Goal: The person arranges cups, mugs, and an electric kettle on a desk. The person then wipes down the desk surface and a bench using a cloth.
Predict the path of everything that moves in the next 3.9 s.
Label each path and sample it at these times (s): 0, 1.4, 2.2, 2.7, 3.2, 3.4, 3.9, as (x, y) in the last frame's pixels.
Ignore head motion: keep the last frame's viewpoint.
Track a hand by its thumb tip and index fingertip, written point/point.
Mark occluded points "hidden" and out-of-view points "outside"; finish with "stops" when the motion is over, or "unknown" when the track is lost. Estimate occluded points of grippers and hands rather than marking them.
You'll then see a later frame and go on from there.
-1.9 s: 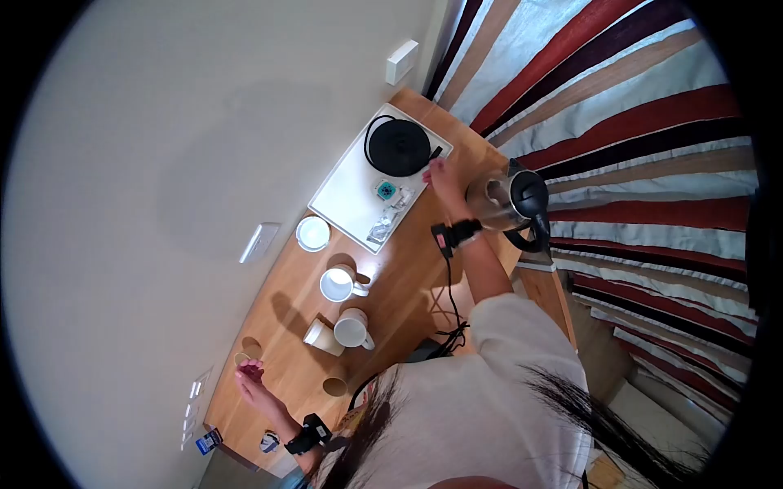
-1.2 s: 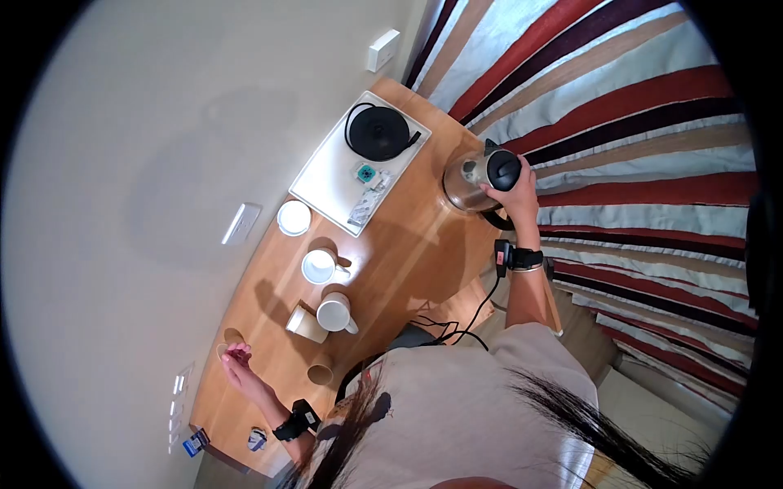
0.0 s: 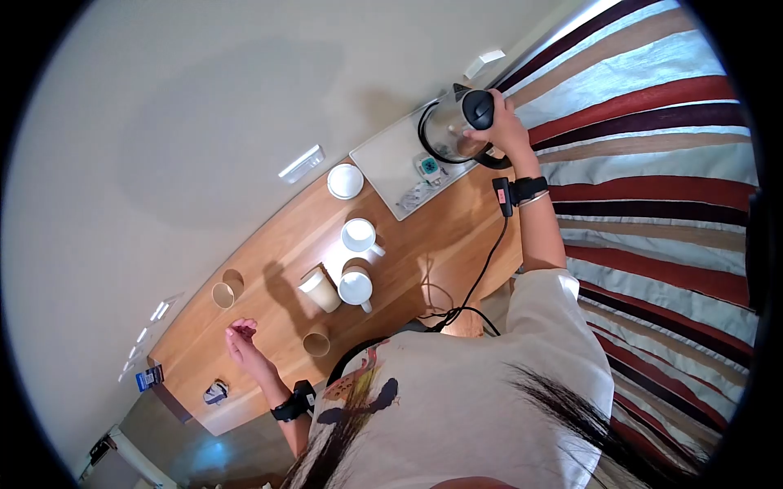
white ceramic mug: (355, 286) (357, 277) (294, 437) (260, 481) (273, 466) (284, 434) (440, 242)
left hand: (227, 328)/(242, 319) (297, 371)/(292, 358) (318, 445)/(275, 432) (285, 477)/(220, 486) (248, 464)/(224, 438) (252, 446)/(241, 416) (310, 342)/(303, 325)
right hand: (467, 133)/(489, 89) (354, 291)/(353, 280) (319, 416)/(319, 411) (291, 456)/(266, 452) (289, 447)/(281, 451) (310, 418)/(302, 419) (437, 241)/(442, 260)

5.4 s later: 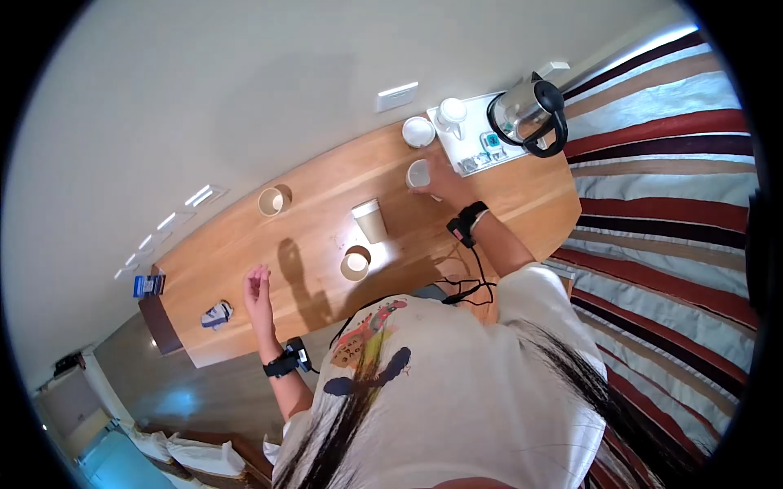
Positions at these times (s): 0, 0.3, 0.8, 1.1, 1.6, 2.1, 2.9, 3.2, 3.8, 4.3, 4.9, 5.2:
white ceramic mug: (421, 176) (406, 183) (343, 323) (319, 272) (320, 268) (359, 296) (506, 119) (489, 104) (478, 103) stops
left hand: (263, 273)/(260, 264) (297, 285)/(291, 271) (351, 357)/(313, 286) (326, 290)/(295, 257) (330, 277)/(284, 262) (367, 329)/(348, 274) (367, 206)/(368, 201) (322, 230)/(325, 230) (317, 240)/(319, 239) (316, 245)/(312, 240) (310, 252)/(306, 247) (308, 267)/(301, 260)
right hand: (415, 186)/(425, 145) (405, 199)/(419, 162) (364, 355)/(359, 291) (365, 308)/(370, 297) (340, 298)/(340, 287) (396, 312)/(393, 310) (513, 113)/(523, 124) (478, 98)/(502, 106) (463, 101)/(484, 106) (463, 130)/(480, 120) (452, 169)/(467, 148) (373, 223)/(382, 193)

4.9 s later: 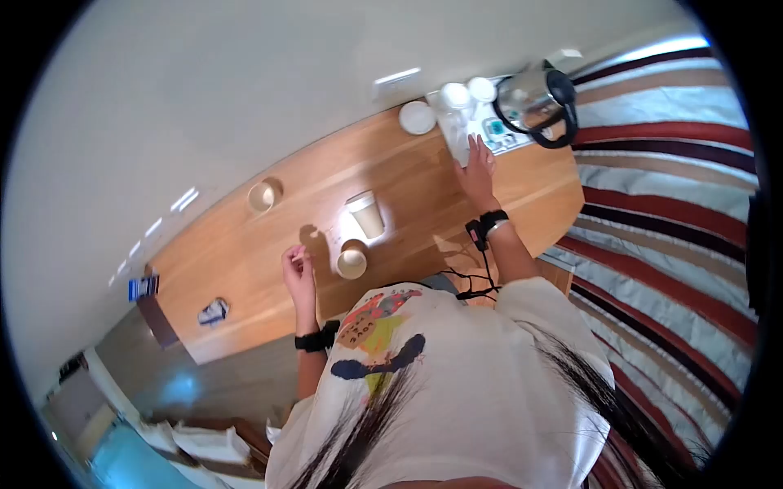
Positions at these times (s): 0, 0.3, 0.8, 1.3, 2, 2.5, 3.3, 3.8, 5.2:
stack of brown paper cups: (366, 214) (365, 218) (361, 251) (361, 340) (336, 330) (434, 222) (342, 274) (374, 285) (471, 154)
brown paper cup: (351, 260) (351, 260) (351, 257) (330, 330) (324, 316) (416, 216) hidden hidden hidden
brown paper cup: (262, 197) (262, 197) (262, 197) (262, 197) (262, 197) (267, 195) (316, 292) hidden hidden
left hand: (305, 251)/(301, 246) (304, 266)/(296, 259) (359, 271)/(338, 237) (349, 333)/(307, 323) (343, 330)/(321, 305) (283, 197)/(256, 179) (341, 302)/(291, 252) (368, 295)/(351, 259) (217, 304)/(213, 302)
right hand: (453, 160)/(470, 137) (369, 218)/(379, 186) (373, 255)/(368, 219) (360, 340)/(381, 290) (339, 334)/(336, 289) (433, 237)/(458, 204) (352, 292)/(337, 235) (378, 303)/(365, 257) (458, 200)/(461, 200)

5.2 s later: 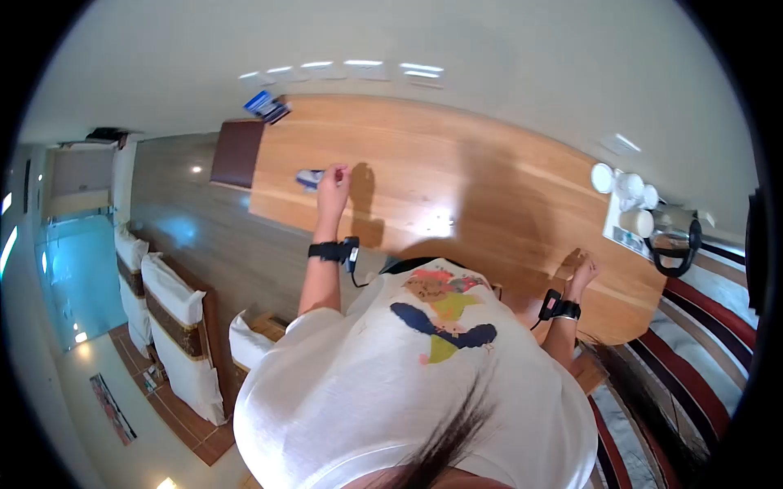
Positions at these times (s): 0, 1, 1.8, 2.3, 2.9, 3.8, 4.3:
grey and navy printed cloth: (311, 180) (311, 164) (320, 156) (315, 167) (321, 180) (357, 202) (399, 197)
left hand: (350, 166)/(345, 163) (305, 139)/(306, 136) (275, 130)/(281, 127) (308, 156)/(307, 136) (296, 150)/(307, 145) (336, 181)/(339, 161) (283, 173)/(288, 174)
right hand: (585, 251)/(587, 253) (420, 214)/(421, 207) (370, 124)/(371, 124) (334, 153)/(334, 148) (345, 177)/(350, 153) (377, 174)/(384, 171) (434, 188)/(452, 178)

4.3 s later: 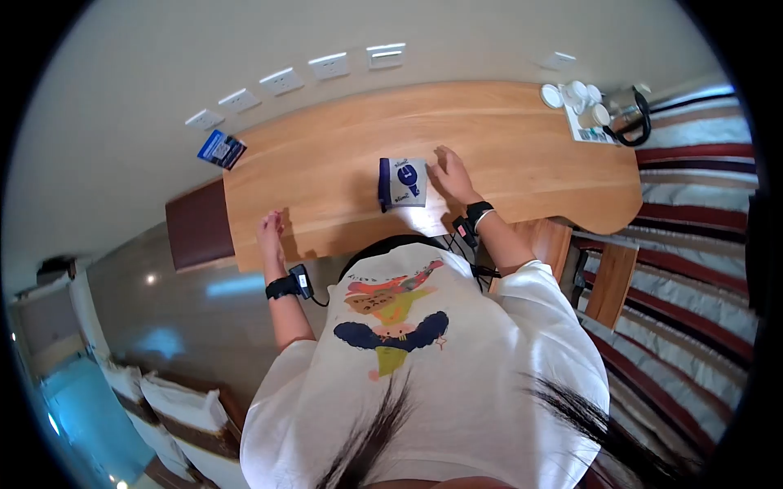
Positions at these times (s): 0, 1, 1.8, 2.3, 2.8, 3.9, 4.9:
grey and navy printed cloth: (403, 183) (372, 200) (242, 252) (302, 199) (300, 196) (249, 230) (112, 240)
blue WiFi QR code sign: (221, 149) (221, 149) (221, 149) (221, 149) (190, 157) (172, 241) (138, 250)
left hand: (272, 208)/(277, 209) (200, 268)/(205, 268) (214, 268)/(216, 264) (192, 180)/(191, 176) (175, 166)/(180, 168) (153, 237)/(159, 242) (115, 229)/(123, 225)
right hand: (434, 160)/(443, 146) (360, 195)/(374, 175) (234, 257)/(228, 241) (298, 196)/(299, 177) (288, 195)/(300, 172) (238, 237)/(240, 213) (122, 236)/(110, 223)

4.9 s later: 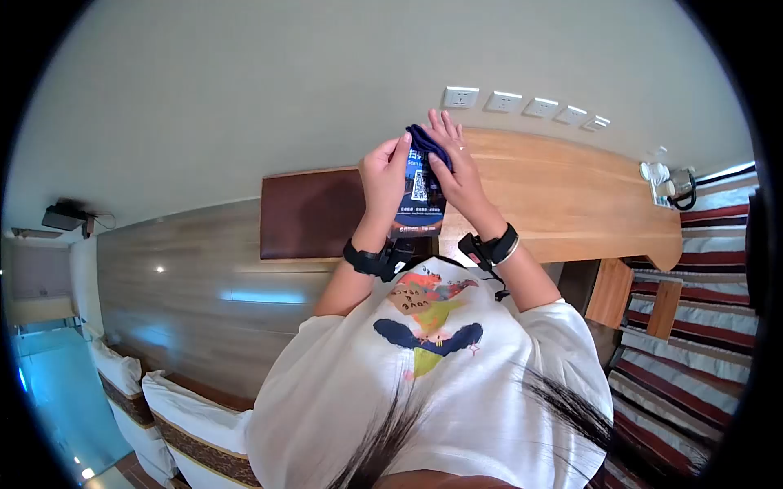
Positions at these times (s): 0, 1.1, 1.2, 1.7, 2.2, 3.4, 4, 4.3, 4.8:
grey and navy printed cloth: (431, 147) (470, 176) (470, 177) (482, 179) (474, 192) (553, 239) (567, 232) (576, 234) (608, 240)
blue WiFi QR code sign: (418, 187) (450, 144) (454, 143) (453, 138) (440, 138) (462, 133) stops
left hand: (406, 137)/(407, 141) (399, 108)/(420, 114) (398, 99)/(421, 112) (383, 99)/(409, 113) (357, 93)/(386, 99) (442, 111)/(450, 115) (441, 114)/(436, 112) (434, 113)/(434, 116) (406, 208)/(405, 204)
right hand: (434, 152)/(425, 124) (435, 199)/(431, 157) (435, 201)/(431, 158) (442, 204)/(435, 165) (448, 222)/(437, 188) (568, 238)/(558, 233) (580, 231)/(570, 225) (587, 233)/(577, 228) (609, 239)/(606, 234)

